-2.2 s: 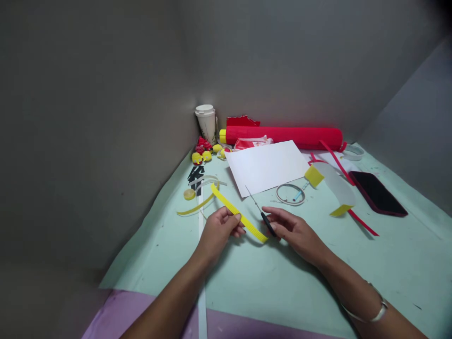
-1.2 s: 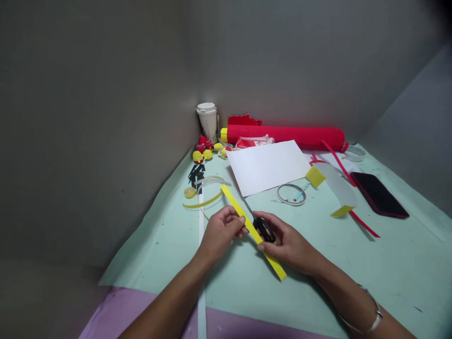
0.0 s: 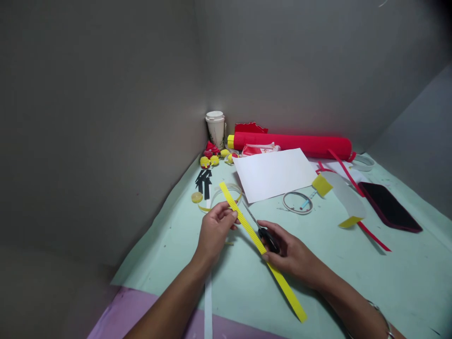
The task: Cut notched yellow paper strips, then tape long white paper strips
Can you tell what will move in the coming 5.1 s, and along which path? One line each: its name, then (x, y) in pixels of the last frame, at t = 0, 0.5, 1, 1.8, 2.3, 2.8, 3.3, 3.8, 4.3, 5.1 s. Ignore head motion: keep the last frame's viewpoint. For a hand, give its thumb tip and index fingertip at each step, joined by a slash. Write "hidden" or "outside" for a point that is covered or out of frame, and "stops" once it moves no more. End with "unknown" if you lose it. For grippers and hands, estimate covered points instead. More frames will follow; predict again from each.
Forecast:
black-handled scissors: (263, 234) (261, 235) (263, 234) (264, 234) (271, 221) (278, 215) (276, 216) (280, 215) (273, 230) (269, 231)
long yellow paper strip: (249, 229) (245, 227) (251, 233) (255, 233) (259, 226) (272, 231) (268, 228) (268, 230) (255, 223) (252, 223)
left hand: (239, 212)/(237, 206) (234, 207)/(231, 202) (244, 215)/(242, 214) (243, 214)/(245, 211) (252, 206)/(250, 207) (277, 226)/(274, 228) (269, 220)/(268, 225) (268, 224)/(265, 224) (249, 212)/(242, 205) (249, 212)/(245, 209)
right hand: (265, 256)/(257, 224) (266, 260)/(255, 226) (265, 255)/(256, 225) (266, 253)/(256, 226) (271, 242)/(267, 214) (276, 232)/(275, 207) (276, 234)/(273, 209) (293, 216)/(277, 209) (276, 236)/(266, 222) (274, 241)/(264, 219)

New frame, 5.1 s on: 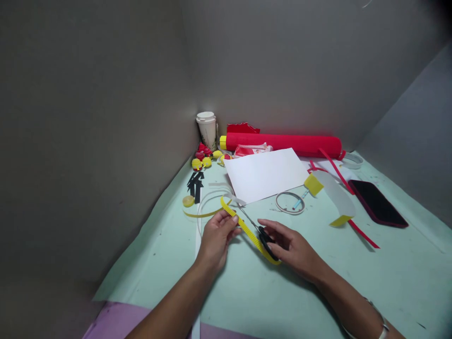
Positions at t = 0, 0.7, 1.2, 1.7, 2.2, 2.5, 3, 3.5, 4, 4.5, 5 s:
black-handled scissors: (261, 234) (276, 217) (260, 237) (259, 239) (260, 238) (260, 238) (260, 238) (260, 238) (263, 237) (260, 240) (261, 240)
right hand: (266, 245)/(257, 223) (279, 221)/(272, 211) (268, 248)/(257, 232) (268, 251)/(256, 235) (268, 250)/(256, 234) (268, 251)/(256, 233) (268, 250)/(256, 234) (269, 250)/(256, 234) (269, 246)/(257, 228) (269, 250)/(255, 234) (268, 250)/(255, 234)

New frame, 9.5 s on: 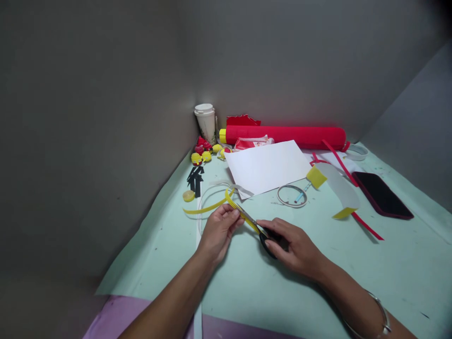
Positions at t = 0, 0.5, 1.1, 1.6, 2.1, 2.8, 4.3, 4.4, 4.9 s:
black-handled scissors: (261, 232) (261, 232) (261, 232) (261, 231) (260, 230) (260, 230) (267, 218) (265, 219) (270, 215)
right hand: (269, 244)/(257, 224) (268, 243)/(256, 224) (268, 243)/(256, 224) (268, 242)/(257, 224) (268, 242)/(256, 224) (268, 242)/(256, 224) (272, 229)/(264, 210) (271, 231)/(263, 210) (275, 225)/(269, 205)

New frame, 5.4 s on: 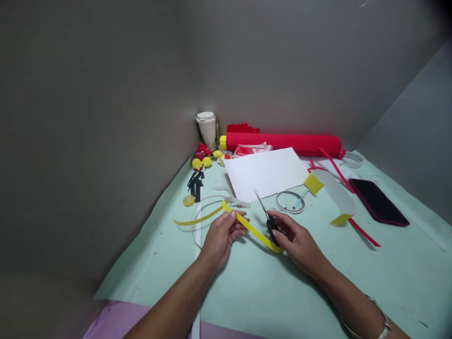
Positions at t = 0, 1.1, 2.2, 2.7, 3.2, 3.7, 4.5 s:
black-handled scissors: (270, 221) (261, 226) (260, 228) (260, 227) (272, 214) stops
long yellow paper strip: (241, 219) (230, 229) (230, 221) (235, 223) (232, 221) (234, 223) (245, 225)
left hand: (238, 211)/(245, 214) (244, 216)/(245, 219) (246, 221)/(246, 222) (251, 226)/(249, 230) (246, 221)/(249, 222) (245, 216)/(246, 218) (246, 218)/(245, 212)
right hand: (274, 231)/(268, 213) (270, 240)/(261, 218) (269, 241)/(262, 219) (268, 242)/(261, 219) (275, 226)/(275, 207) (276, 225)/(275, 207) (268, 235)/(276, 205)

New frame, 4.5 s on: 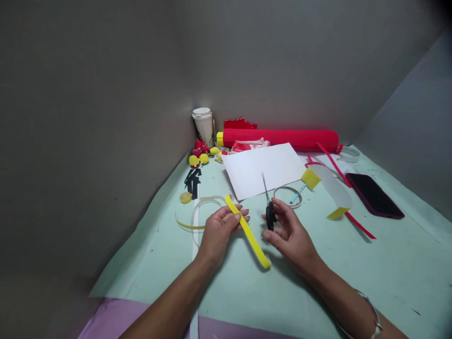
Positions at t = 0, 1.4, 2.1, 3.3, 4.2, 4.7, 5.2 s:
black-handled scissors: (270, 209) (275, 206) (264, 215) (258, 220) stops
long yellow paper strip: (242, 220) (256, 217) (250, 224) (247, 225) (241, 221) (240, 221) (244, 223)
left hand: (242, 214)/(242, 207) (254, 209)/(256, 215) (249, 215)/(252, 215) (233, 204)/(232, 195) (228, 199)/(213, 187) (229, 201)/(214, 187) (233, 203)/(234, 197)
right hand: (264, 230)/(272, 201) (266, 221)/(273, 198) (258, 233)/(262, 206) (258, 243)/(256, 213) stops

